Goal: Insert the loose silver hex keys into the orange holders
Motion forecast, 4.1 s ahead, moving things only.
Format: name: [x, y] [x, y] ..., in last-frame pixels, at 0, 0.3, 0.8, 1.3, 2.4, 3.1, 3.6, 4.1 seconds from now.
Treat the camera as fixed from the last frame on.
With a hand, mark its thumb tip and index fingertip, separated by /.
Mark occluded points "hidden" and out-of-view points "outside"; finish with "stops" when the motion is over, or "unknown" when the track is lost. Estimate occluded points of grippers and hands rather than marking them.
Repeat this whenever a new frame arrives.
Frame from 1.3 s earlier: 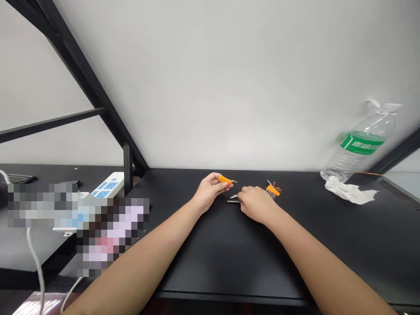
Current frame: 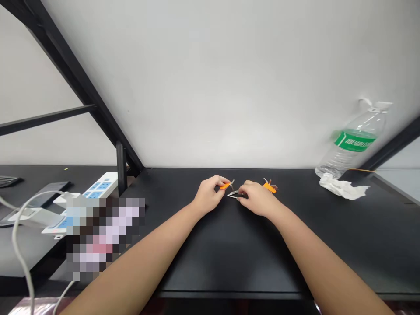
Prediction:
silver hex key: [234, 198] [237, 198] [234, 185] [232, 186] hidden hidden hidden hidden
left hand: [225, 187]/[223, 189] [227, 185]/[222, 188] [226, 186]/[226, 189] [227, 188]/[226, 190] [229, 184]/[221, 188] [227, 185]/[225, 188] [226, 188]/[234, 186] [227, 184]/[223, 188]
right hand: [240, 196]/[242, 198] [246, 203]/[244, 204] [243, 188]/[238, 192] [235, 187]/[235, 188] [247, 192]/[245, 196] [243, 189]/[242, 194] [234, 185]/[233, 189] [246, 198]/[245, 201]

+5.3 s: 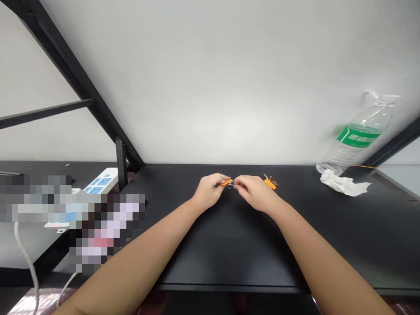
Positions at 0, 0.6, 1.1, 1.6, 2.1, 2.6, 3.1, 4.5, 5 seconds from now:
orange hex key holder: [226, 183] [227, 184] [226, 182] [218, 177] [223, 181] [222, 178] [223, 180] [227, 179] [226, 182]
left hand: [225, 183]/[231, 179] [225, 183]/[232, 182] [225, 183]/[230, 183] [220, 179]/[219, 182] [223, 182]/[222, 185] [223, 181]/[223, 184] [223, 181]/[224, 185] [223, 181]/[231, 183] [223, 181]/[230, 181]
right hand: [238, 185]/[238, 191] [237, 184]/[233, 190] [230, 179]/[235, 182] [237, 186]/[233, 185] [247, 193]/[245, 196] [247, 190]/[246, 195] [246, 191]/[245, 194] [236, 181]/[236, 183] [226, 181]/[228, 187]

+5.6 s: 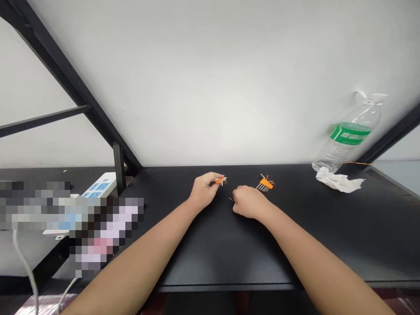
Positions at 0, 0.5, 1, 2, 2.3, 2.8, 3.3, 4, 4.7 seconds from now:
orange hex key holder: [266, 184] [266, 184] [266, 184] [263, 183] [241, 200] [228, 212] [229, 205] [226, 199] [230, 191]
thin silver hex key: [232, 199] [228, 186] [228, 184] hidden hidden hidden hidden hidden hidden
long silver hex key: hidden hidden hidden hidden hidden hidden [236, 202] [245, 189] hidden
left hand: [218, 181]/[222, 184] [219, 184]/[226, 183] [220, 183]/[226, 183] [213, 185]/[223, 184] [206, 183]/[219, 176] [223, 207]/[231, 204] [227, 216]/[229, 202] [228, 197]/[229, 196] [230, 194]/[234, 194]
right hand: [240, 204]/[239, 205] [234, 193]/[232, 194] [235, 185]/[233, 191] [265, 181]/[266, 182] [242, 185]/[246, 187] [242, 214]/[237, 210] [240, 201]/[237, 202] [255, 187]/[251, 188] [240, 195]/[236, 193]

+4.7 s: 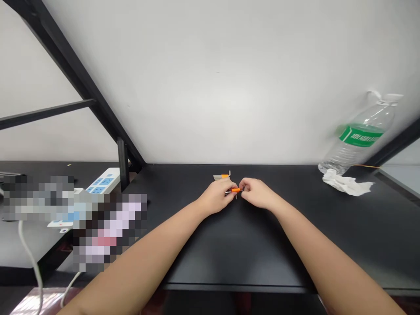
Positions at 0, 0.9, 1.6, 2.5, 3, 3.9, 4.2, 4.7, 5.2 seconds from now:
silver hex key: [241, 190] [250, 187] [250, 187] hidden hidden hidden hidden hidden hidden
silver hex key: hidden hidden hidden [236, 192] [238, 192] [252, 191] [247, 188] hidden hidden
left hand: [235, 194]/[238, 194] [232, 190]/[232, 188] [231, 191]/[233, 190] [235, 187]/[233, 185] stops
right hand: [244, 196]/[241, 194] [260, 187]/[264, 190] [261, 185]/[258, 181] [239, 192]/[235, 195] [240, 197]/[240, 196] [261, 192]/[253, 190] [251, 187]/[252, 187] [246, 197]/[244, 196] [250, 197]/[249, 196]

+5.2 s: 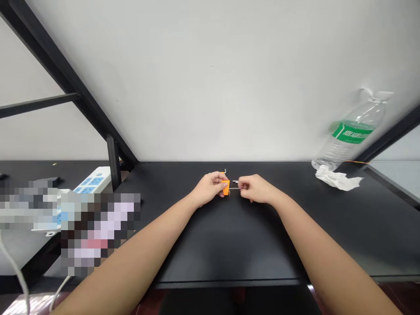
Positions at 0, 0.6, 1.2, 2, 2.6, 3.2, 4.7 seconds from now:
silver hex key: [235, 188] [249, 190] [253, 192] [249, 189] [253, 190] [245, 183] hidden
right hand: [246, 193]/[244, 192] [260, 188]/[251, 184] [263, 190]/[262, 192] [261, 187]/[258, 186] [267, 193]/[263, 193] [253, 183]/[248, 182] [243, 182]/[238, 179]

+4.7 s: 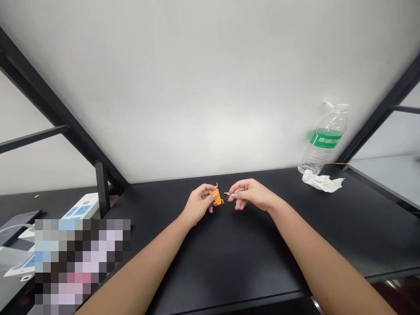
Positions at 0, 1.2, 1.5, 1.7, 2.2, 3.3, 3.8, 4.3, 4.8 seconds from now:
thin silver hex key: [226, 198] [245, 200] [240, 196] hidden hidden hidden hidden hidden hidden
thin silver hex key: hidden hidden hidden hidden hidden hidden hidden [228, 204] [237, 212]
right hand: [232, 195]/[229, 192] [252, 200]/[240, 191] [247, 196]/[241, 194] [244, 197]/[242, 196] [237, 200]/[244, 199] [229, 204]/[226, 209] [229, 207]/[227, 209] [234, 203]/[233, 198] [246, 209]/[242, 208]

